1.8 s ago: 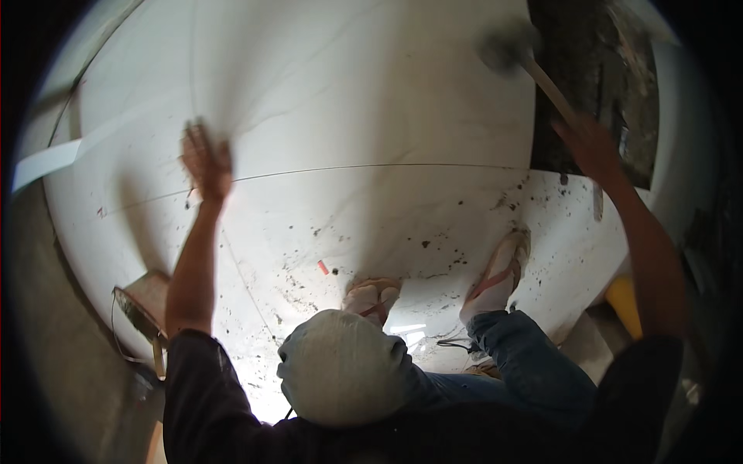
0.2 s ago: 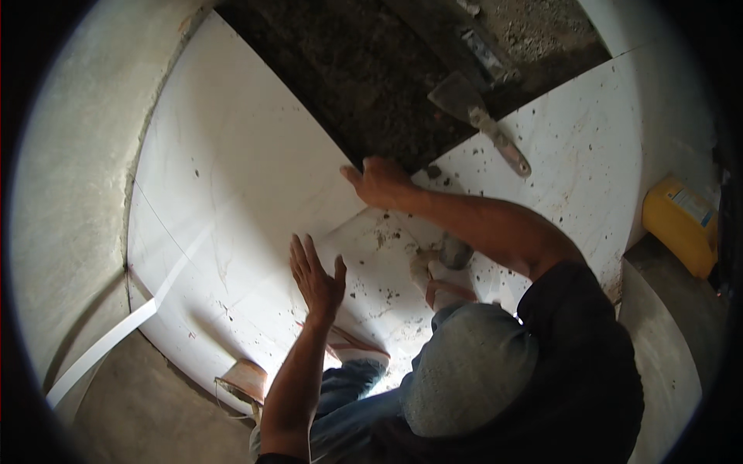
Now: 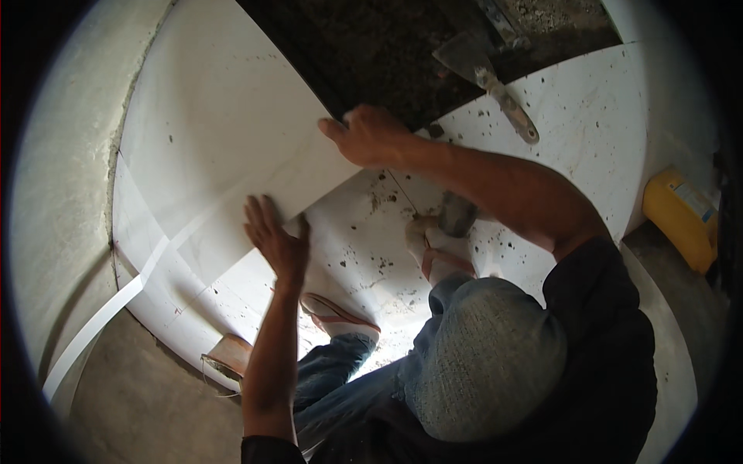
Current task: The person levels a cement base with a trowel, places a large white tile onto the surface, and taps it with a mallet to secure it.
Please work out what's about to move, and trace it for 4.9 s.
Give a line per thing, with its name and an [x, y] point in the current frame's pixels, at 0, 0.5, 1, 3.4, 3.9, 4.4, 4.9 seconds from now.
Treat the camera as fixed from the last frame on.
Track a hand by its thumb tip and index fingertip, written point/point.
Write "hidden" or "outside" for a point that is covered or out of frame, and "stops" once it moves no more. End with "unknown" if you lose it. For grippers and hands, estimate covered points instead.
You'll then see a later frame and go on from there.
large white marble-look tile: [226, 128] [219, 164] hidden hidden hidden hidden [80, 79]
rectangular steel trowel: [493, 21] [486, 15] [520, 61] [242, 168] [222, 158] [219, 140] [207, 165]
left hand: [296, 218]/[262, 194] [196, 233]/[184, 203] [108, 238]/[73, 236] [65, 241]/[49, 250] [68, 252]/[51, 262] [67, 249]/[49, 262] [73, 261]/[53, 270]
right hand: [317, 131]/[353, 133] [462, 65]/[479, 43] [536, 119]/[542, 92] [259, 177]/[271, 151] [239, 168]/[255, 142] [227, 161]/[246, 136] [221, 178]/[237, 153]

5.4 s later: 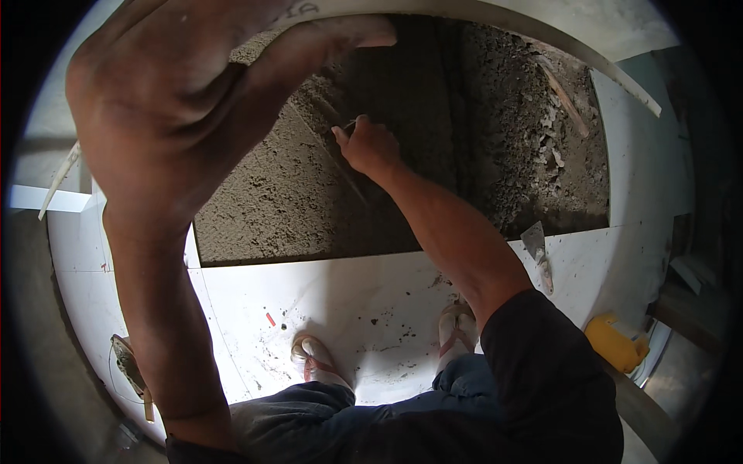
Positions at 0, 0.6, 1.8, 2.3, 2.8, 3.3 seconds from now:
large white marble-look tile: [430, 7] [440, 4] outside [483, 14] [525, 24] [542, 35]
rectangular steel trowel: [337, 137] [352, 118] [383, 112] [410, 52] [389, 88] [399, 94]
left hand: [308, 40]/outside [299, 38]/outside [291, 28]/outside [348, 32]/outside [292, 27]/outside [305, 31]/outside
right hand: [329, 135]/[356, 130] [351, 123]/[375, 129] [385, 104]/[406, 109] [425, 72]/[445, 64] [416, 105]/[433, 93] [427, 116]/[439, 101]

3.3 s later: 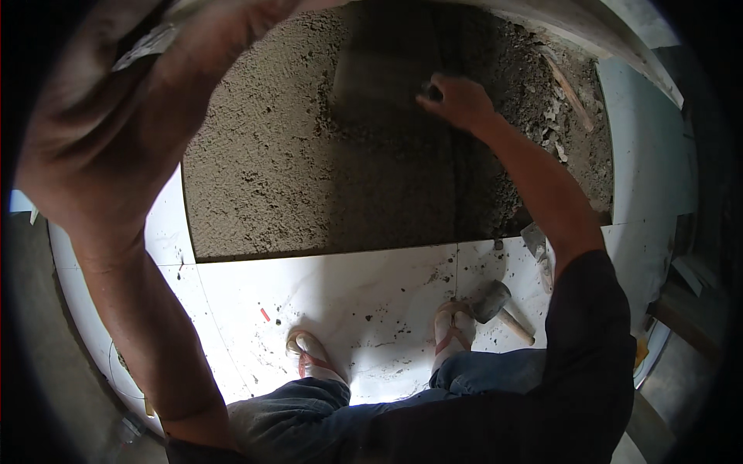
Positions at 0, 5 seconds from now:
rectangular steel trowel: [392, 84] [571, 223]
right hand: [421, 106]/[435, 90] [398, 254]/[391, 246]

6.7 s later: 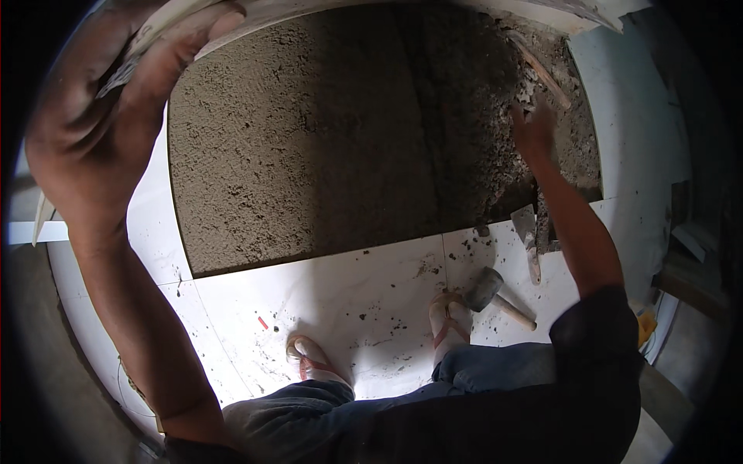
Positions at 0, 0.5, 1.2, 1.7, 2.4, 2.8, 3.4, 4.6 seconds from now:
large white marble-look tile: [279, 9] outside outside outside outside outside outside outside
rectangular steel trowel: [550, 215] [569, 173] [371, 44] [365, 38] hidden hidden [341, 149] [301, 96]
left hand: [184, 50]/[193, 13] [184, 38]/[191, 2] [178, 36]/outside [184, 39]/outside [188, 53]/[174, 7] [186, 58]/[173, 11] [191, 50]/[197, 8] [181, 54]/[178, 22]
right hand: [503, 110]/[524, 99] [560, 185]/[578, 180] [395, 65]/[405, 52] [394, 57]/[401, 42] [348, 63]/[348, 43] [327, 57]/[331, 36] [386, 180]/[389, 159] [283, 83]/[305, 77]

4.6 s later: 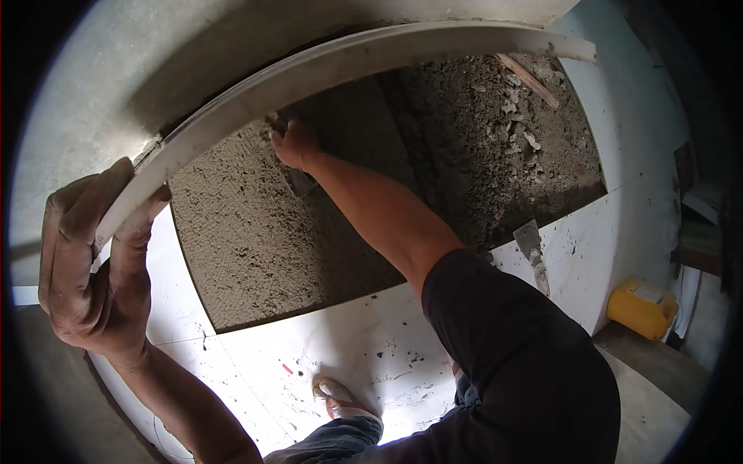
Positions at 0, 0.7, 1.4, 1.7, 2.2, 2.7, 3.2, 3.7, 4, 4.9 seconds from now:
large white marble-look tile: [325, 64] [276, 47] [298, 59] [311, 70] [316, 55] [318, 52] [322, 60] [305, 200] [302, 205] [302, 208]
rectangular steel trowel: [290, 151] [314, 129] [281, 151] [288, 146] [295, 147] [331, 128] [386, 115] [543, 137] [547, 170] [547, 170]
left hand: [146, 196]/[130, 168] [142, 197]/[125, 170] [147, 199]/[126, 170] [155, 205]/[123, 167] [147, 207]/[115, 174] [150, 202]/[122, 175] [148, 197]/[138, 180] [294, 305]/[302, 275] [337, 301]/[353, 276] [286, 295]/[283, 271]
right hand: [272, 137]/[292, 125] [297, 110]/[317, 116] [261, 134]/[280, 131] [258, 132]/[276, 122] [272, 127]/[290, 126] [309, 115]/[330, 112] [373, 89]/[392, 96] [543, 143]/[558, 139] [451, 187]/[460, 184] [410, 231]/[429, 231]

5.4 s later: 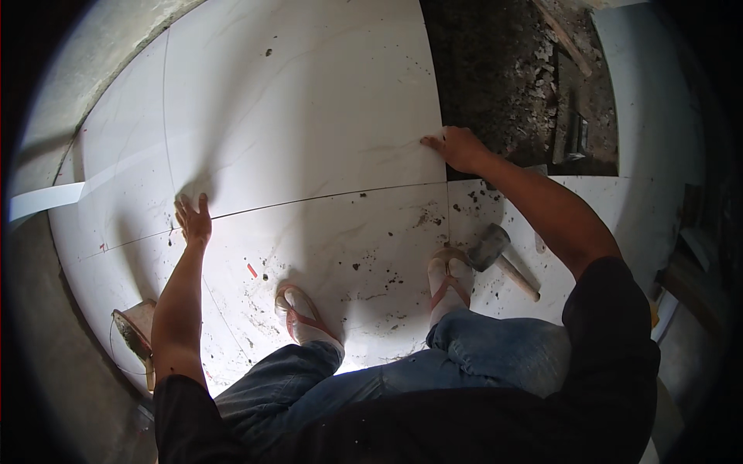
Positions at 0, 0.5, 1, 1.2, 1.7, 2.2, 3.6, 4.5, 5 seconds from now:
rubber mallet with wooden handle: [498, 255] [498, 256] [471, 155] [421, 128] [437, 115] [395, 77] outside outside [481, 1]
left hand: [203, 194]/[180, 194] [198, 186]/[177, 195] [380, 214]/[376, 171] [457, 260]/[463, 223] [388, 193]/[370, 156] [217, 135]/[188, 127] [208, 97]/[179, 97] [204, 99]/[179, 99] [207, 53]/[179, 56]
right hand: [421, 138]/[441, 146] [492, 266]/[512, 249] [471, 205]/[479, 208] [449, 169]/[460, 169] [457, 150]/[466, 161] [440, 117]/[447, 120] [497, 19]/[501, 36] [490, 3]/[492, 20] [499, 17]/[502, 34]

